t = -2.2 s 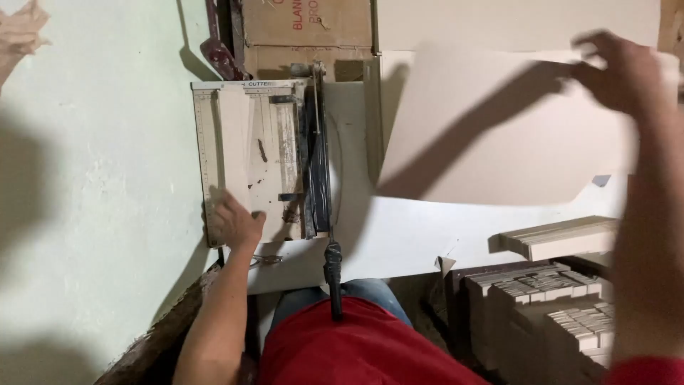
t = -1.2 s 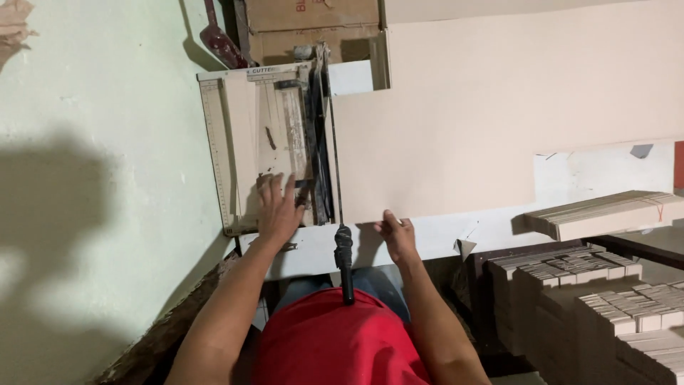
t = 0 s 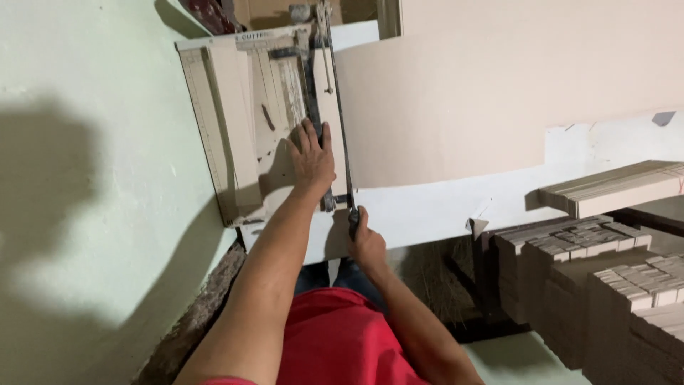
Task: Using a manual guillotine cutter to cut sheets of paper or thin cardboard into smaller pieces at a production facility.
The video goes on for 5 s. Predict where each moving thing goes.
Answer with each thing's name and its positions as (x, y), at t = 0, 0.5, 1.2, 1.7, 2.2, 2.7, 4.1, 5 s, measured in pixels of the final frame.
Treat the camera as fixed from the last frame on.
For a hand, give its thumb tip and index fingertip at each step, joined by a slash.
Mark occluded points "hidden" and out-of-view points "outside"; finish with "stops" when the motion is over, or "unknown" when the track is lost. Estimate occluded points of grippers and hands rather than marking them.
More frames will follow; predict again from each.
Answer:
large beige cardboard sheet: (440, 109) (440, 109) (430, 113) (432, 107) (432, 107) (432, 107) (421, 114) (427, 111)
cutter blade arm with black handle: (354, 217) (360, 231) (360, 231) (355, 222) (355, 215) (353, 215) (359, 230) (356, 218)
narrow beige cardboard strip: (329, 118) (299, 141) (235, 124) (235, 124) (235, 124) (235, 124) hidden hidden
left hand: (332, 177)/(324, 126) (330, 196)/(332, 190) (327, 171)/(321, 128) (326, 170)/(322, 120) (331, 173)/(324, 125) (332, 172)/(323, 126) (342, 175)/(326, 133) (333, 177)/(327, 127)
right hand: (352, 235)/(362, 208) (393, 209)/(389, 208) (392, 182)/(390, 186) (326, 253)/(360, 205) (350, 235)/(359, 205) (353, 235)/(360, 205) (398, 180)/(395, 186) (351, 239)/(361, 210)

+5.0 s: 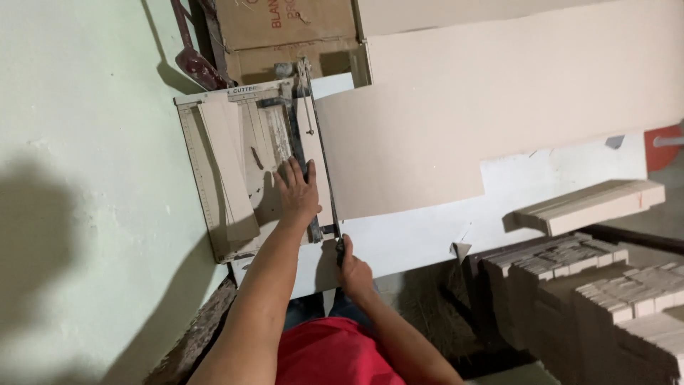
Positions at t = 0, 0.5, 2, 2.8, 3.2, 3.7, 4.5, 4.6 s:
large beige cardboard sheet: (401, 148) (401, 148) (401, 148) (390, 144) (378, 150) stops
narrow beige cardboard strip: (314, 158) (286, 170) (228, 160) hidden hidden hidden hidden hidden
narrow beige cardboard strip: hidden hidden (312, 153) (247, 164) (233, 165) (233, 165) (233, 165) hidden
narrow beige cardboard strip: hidden hidden hidden hidden hidden hidden (310, 175) (278, 164)
left hand: (318, 209)/(310, 163) (310, 223)/(304, 226) (317, 206)/(309, 161) (282, 221)/(278, 223) (300, 211)/(300, 181) (314, 206)/(308, 158) (318, 198)/(317, 205) (305, 219)/(300, 225)
right hand: (337, 267)/(345, 238) (385, 216)/(389, 219) (336, 265)/(344, 234) (404, 199)/(410, 207) (378, 209)/(376, 215) (324, 271)/(346, 232) (383, 220)/(373, 223) (395, 208)/(401, 214)

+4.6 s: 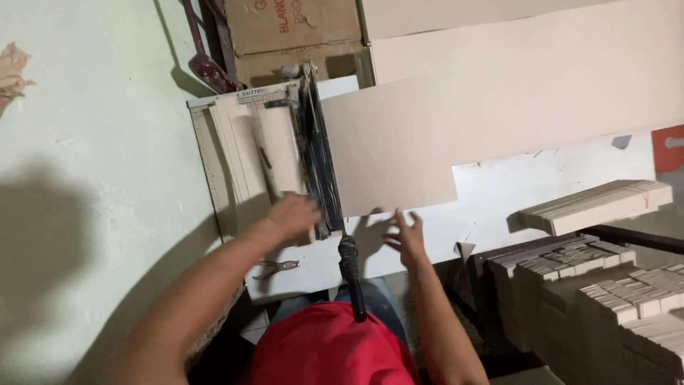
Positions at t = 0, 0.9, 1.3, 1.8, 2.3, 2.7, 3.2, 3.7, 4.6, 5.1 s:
large beige cardboard sheet: (389, 147) (389, 147) (389, 147) (389, 147) (368, 154) (360, 150) (364, 141) (364, 141) (354, 151) (361, 151)
narrow beige cardboard strip: (284, 166) (245, 166) (245, 166) hidden hidden hidden hidden hidden hidden hidden
narrow beige cardboard strip: hidden hidden (318, 155) (288, 166) (240, 155) (239, 160) (239, 160) (239, 160) hidden hidden
narrow beige cardboard strip: hidden hidden hidden hidden hidden hidden hidden (324, 155) (242, 164) (242, 164)
left hand: (311, 219)/(306, 225) (336, 206)/(313, 158) (321, 204)/(313, 158) (312, 219)/(308, 222) (258, 176)/(223, 147) (315, 184)/(299, 155) (324, 206)/(313, 161) (330, 202)/(342, 184) (324, 205)/(313, 164) (319, 207)/(315, 160)
right hand: (398, 208)/(404, 214) (352, 227)/(362, 219) (344, 263)/(352, 232) (385, 211)/(392, 213) (379, 215)/(381, 220) (370, 204)/(366, 213) (322, 278)/(348, 234) (344, 264)/(362, 231) (366, 203)/(362, 214) (333, 269)/(350, 231)

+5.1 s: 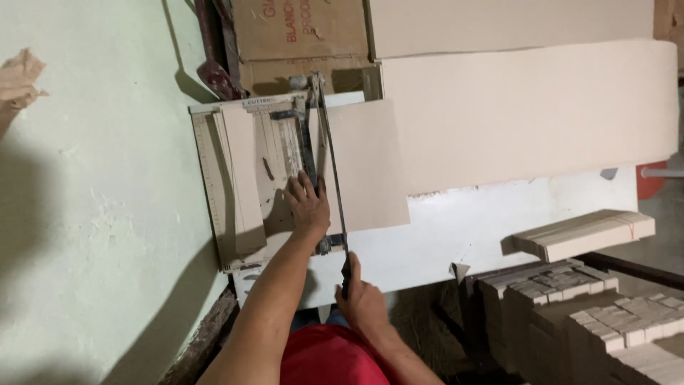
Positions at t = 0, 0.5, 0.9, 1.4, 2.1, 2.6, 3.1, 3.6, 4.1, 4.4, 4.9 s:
large beige cardboard sheet: (363, 165) (363, 165) (371, 165) (351, 168) (358, 165) (358, 165) (358, 165) (347, 179) (348, 166) stops
narrow beige cardboard strip: hidden (325, 176) (246, 174) (243, 171) (243, 171) (243, 171) hidden hidden hidden hidden hidden
narrow beige cardboard strip: hidden hidden hidden hidden (322, 164) (322, 164) (263, 180) (243, 176) stops
left hand: (322, 222)/(320, 174) (319, 195)/(328, 191) (266, 227)/(265, 231) (331, 209)/(321, 173) (327, 216)/(320, 172) (327, 217)/(325, 172) (299, 242)/(297, 240) (289, 223)/(287, 214) (330, 219)/(314, 183) (326, 218)/(318, 176) (327, 214)/(332, 184)
right hand: (335, 288)/(354, 249) (368, 270)/(369, 252) (394, 217)/(393, 219) (373, 223)/(369, 228) (347, 286)/(356, 252) (346, 288)/(360, 251) (381, 214)/(391, 202) (375, 228)/(377, 215) (369, 223)/(381, 205) (333, 283)/(358, 249) (338, 280)/(357, 250)

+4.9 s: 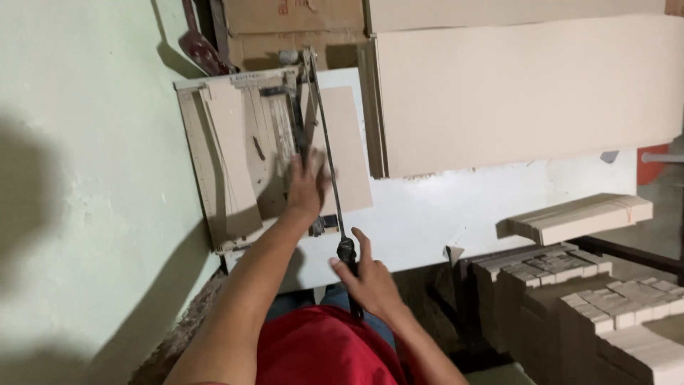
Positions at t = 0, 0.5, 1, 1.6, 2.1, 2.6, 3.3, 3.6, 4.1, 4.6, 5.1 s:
large beige cardboard sheet: (346, 149) (348, 142) (347, 145) (346, 143) (351, 142) (336, 162) (332, 146) (332, 146) (332, 146) (336, 140) (341, 138)
narrow beige cardboard strip: (318, 148) (237, 151) (234, 152) (233, 149) (231, 147) (232, 149) (232, 149) (232, 149) (232, 149) hidden hidden
narrow beige cardboard strip: hidden hidden hidden hidden hidden hidden hidden hidden (321, 155) (263, 172) (229, 146)
left hand: (320, 197)/(325, 167) (269, 216)/(268, 206) (254, 195)/(230, 159) (260, 195)/(229, 162) (261, 197)/(230, 163) (300, 197)/(296, 163) (319, 203)/(313, 155) (322, 204)/(314, 155) (337, 176)/(336, 166) (285, 237)/(282, 241) (258, 204)/(253, 182)
right hand: (329, 263)/(349, 234) (348, 209)/(374, 182) (346, 210)/(370, 175) (344, 213)/(374, 179) (356, 205)/(377, 182) (353, 203)/(352, 195) (353, 201)/(357, 191) (334, 270)/(351, 236) (348, 247)/(353, 230) (330, 184)/(326, 181) (336, 186)/(358, 175)

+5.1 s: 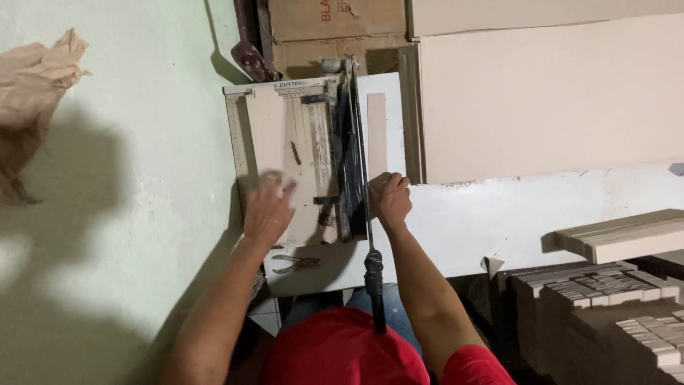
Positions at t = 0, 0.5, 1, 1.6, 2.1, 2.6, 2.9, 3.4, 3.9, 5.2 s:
large beige cardboard sheet: (377, 144) (370, 177) (350, 162) (350, 161) hidden hidden hidden hidden hidden hidden
cutter blade arm with black handle: (373, 263) (373, 263) (373, 263) (373, 263) (367, 251) (377, 267) (373, 256) stops
narrow beige cardboard strip: hidden hidden hidden hidden (351, 159) (355, 169) (337, 181) (270, 160) (267, 151) (270, 162)
left hand: (294, 207)/(290, 186) (286, 194)/(263, 162) (324, 198)/(322, 169) (348, 206)/(343, 165) (349, 210)/(345, 166) (357, 217)/(360, 183) (340, 227)/(339, 228) (292, 207)/(291, 190) (291, 154)/(241, 130) (443, 180)/(424, 170)
right hand: (370, 191)/(392, 180) (373, 200)/(378, 202) (367, 187)/(369, 178) (370, 201)/(367, 194) (362, 275)/(375, 244) (363, 297)/(384, 254) (394, 291)/(404, 256) (440, 307)/(451, 296) (463, 321)/(472, 313) (435, 210)/(443, 192)

